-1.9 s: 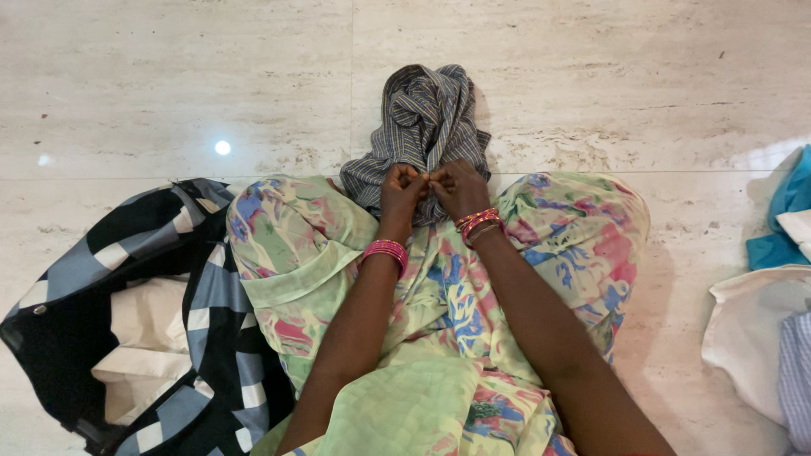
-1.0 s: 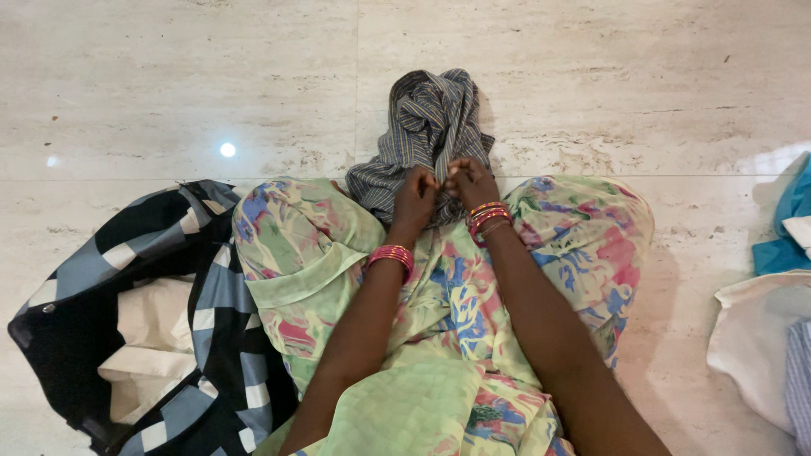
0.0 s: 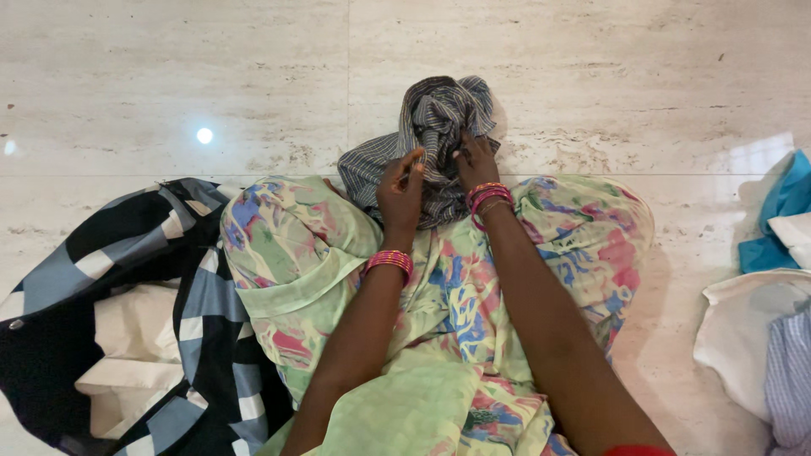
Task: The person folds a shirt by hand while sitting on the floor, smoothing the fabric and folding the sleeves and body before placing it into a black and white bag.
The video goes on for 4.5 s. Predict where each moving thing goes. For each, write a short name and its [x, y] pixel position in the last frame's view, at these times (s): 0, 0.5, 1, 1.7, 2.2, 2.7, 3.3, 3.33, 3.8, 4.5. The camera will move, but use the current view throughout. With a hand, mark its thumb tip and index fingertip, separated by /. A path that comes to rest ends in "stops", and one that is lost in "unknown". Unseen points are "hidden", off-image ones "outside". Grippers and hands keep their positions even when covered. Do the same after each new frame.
grey striped long-sleeved shirt: [428, 147] [445, 144] [416, 147] [419, 147] [415, 151] [416, 155] stops
left hand: [419, 166]/[417, 150] [409, 152]/[410, 139] [422, 191]/[426, 179] [420, 184]/[417, 171] [426, 191]/[428, 177] [426, 194]/[426, 187] [425, 197]/[423, 189] stops
right hand: [460, 154]/[461, 131] [525, 114]/[540, 89] [450, 167]/[467, 143] [443, 175]/[446, 166] [442, 176]/[461, 165] [440, 187]/[450, 178] [437, 195]/[445, 187] stops

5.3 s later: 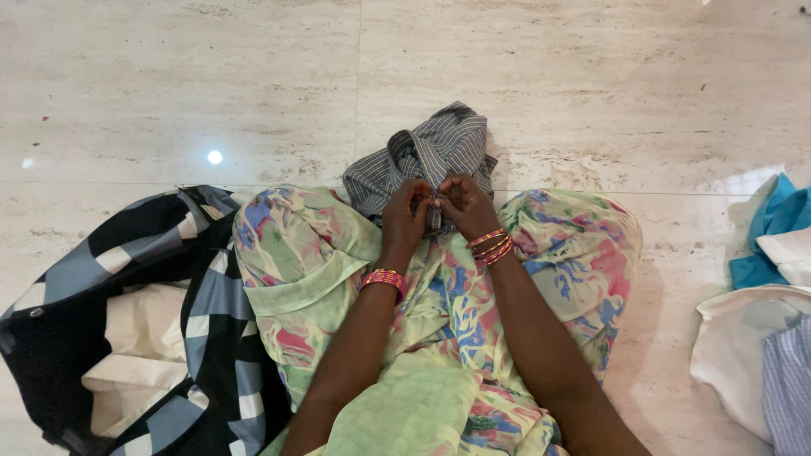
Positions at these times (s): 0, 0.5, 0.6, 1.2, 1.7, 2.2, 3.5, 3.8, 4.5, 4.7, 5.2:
right hand: [439, 202]/[443, 188] [444, 204]/[450, 197] [445, 203]/[452, 197] [449, 193]/[462, 183] [448, 189]/[461, 187] [445, 196]/[459, 190] [445, 201]/[453, 192] [442, 203]/[452, 195] [437, 199]/[448, 193] [438, 197]/[450, 194] [440, 200]/[453, 199]

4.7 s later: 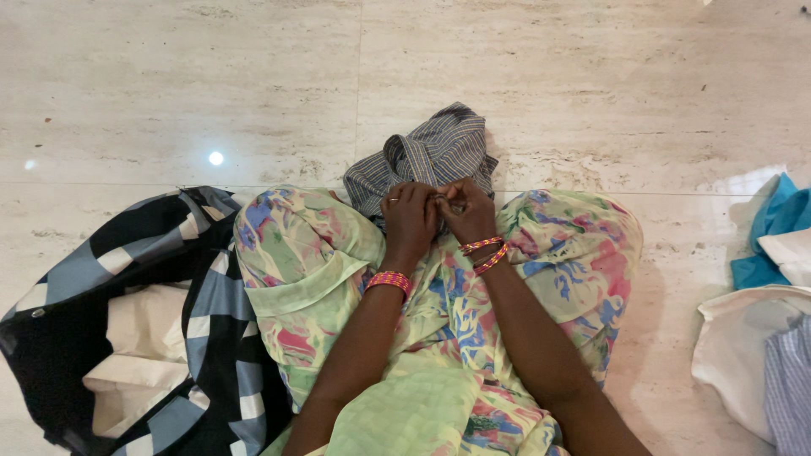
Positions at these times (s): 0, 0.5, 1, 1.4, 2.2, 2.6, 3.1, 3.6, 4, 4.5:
left hand: [433, 201]/[433, 191] [434, 205]/[432, 197] [437, 205]/[436, 193] [436, 207]/[435, 196] [432, 195]/[420, 178] [432, 197]/[427, 192] stops
right hand: [438, 199]/[451, 195] [441, 201]/[454, 200] [443, 200]/[456, 199] [444, 202]/[450, 196] [466, 185]/[473, 185] [447, 194]/[450, 189] stops

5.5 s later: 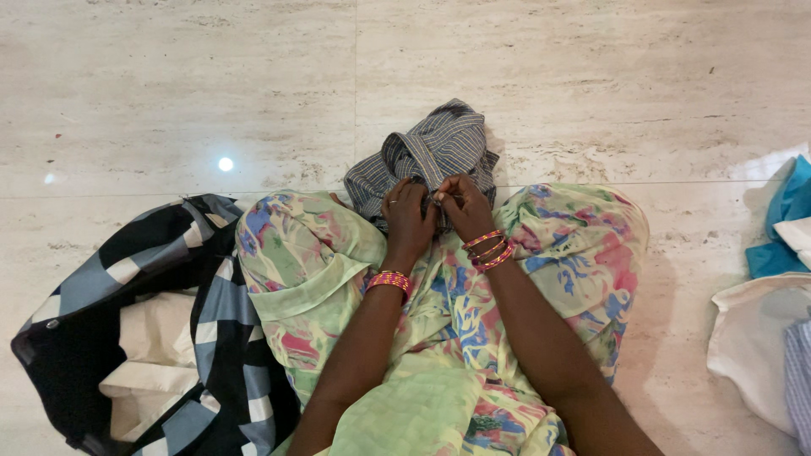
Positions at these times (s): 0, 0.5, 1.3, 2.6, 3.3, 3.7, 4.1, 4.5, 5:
grey striped long-sleeved shirt: [424, 158] [425, 158] [428, 163] [517, 163] [430, 173] [525, 170] [458, 94] [419, 120] [407, 116]
left hand: [434, 204]/[426, 193] [431, 202]/[424, 190] [421, 187]/[415, 174] [437, 216]/[441, 196] [462, 229]/[464, 197] [474, 227]/[486, 222] [380, 180]/[391, 177] [319, 175]/[331, 174] [356, 150]/[315, 145]
right hand: [441, 194]/[443, 188] [442, 194]/[445, 190] [462, 190]/[463, 172] [647, 131]/[633, 106] [474, 153]/[471, 142] [575, 144]/[573, 130] [675, 101]/[672, 73] [575, 127]/[570, 121] [456, 176]/[454, 147]

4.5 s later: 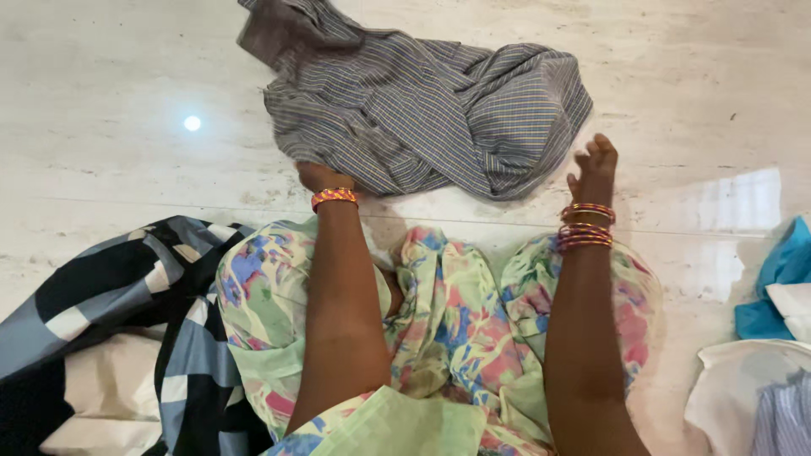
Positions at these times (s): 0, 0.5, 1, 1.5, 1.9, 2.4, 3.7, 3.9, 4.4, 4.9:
grey striped long-sleeved shirt: [424, 111] [412, 108] [423, 130] [428, 142] [421, 128] [438, 130] [399, 173] [408, 164] [428, 154] [432, 153]
left hand: [301, 167]/[315, 164] [347, 140]/[297, 129] [273, 141]/[277, 142] [282, 132]/[283, 135] [302, 129]/[307, 136] [359, 159]/[331, 153] [174, 212]/[189, 209] [248, 167]/[237, 145] [375, 165]/[357, 147] [417, 166]/[406, 133]
right hand: [602, 152]/[597, 141] [461, 186]/[463, 153] [518, 194]/[511, 205] [456, 261]/[458, 231] [546, 158]/[543, 148] [589, 159]/[567, 159] [486, 257]/[474, 249] [503, 208]/[499, 200] [515, 190]/[542, 169] [447, 150]/[447, 124]

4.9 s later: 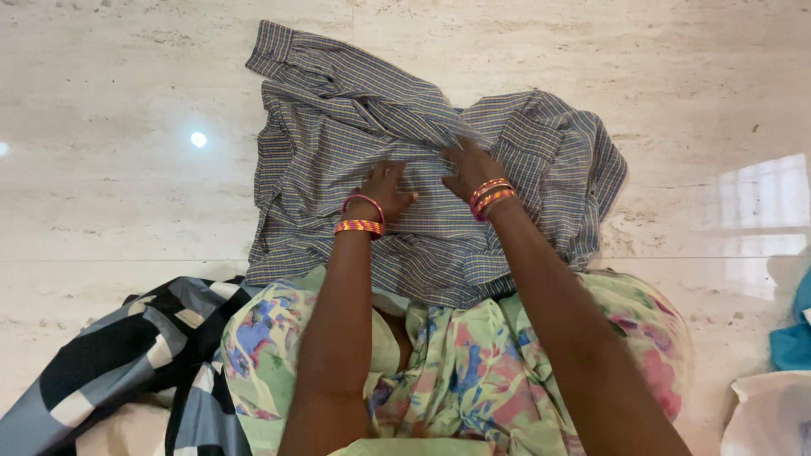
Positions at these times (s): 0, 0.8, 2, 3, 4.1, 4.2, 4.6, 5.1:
grey striped long-sleeved shirt: [431, 184] [428, 177] [439, 188] [429, 210] [423, 190] [425, 182] [418, 225] [423, 225]
left hand: [416, 197]/[403, 164] [330, 136]/[309, 122] [444, 204]/[411, 153] [424, 184]/[405, 160] [424, 168]/[412, 158] [409, 158]/[428, 159] [478, 236]/[464, 224] [510, 253]/[523, 240]
right hand: [446, 180]/[444, 155] [547, 154]/[560, 140] [536, 188]/[570, 162] [568, 144]/[593, 124] [522, 94]/[518, 85] [516, 204]/[513, 210] [517, 235]/[526, 241] [540, 204]/[543, 185]

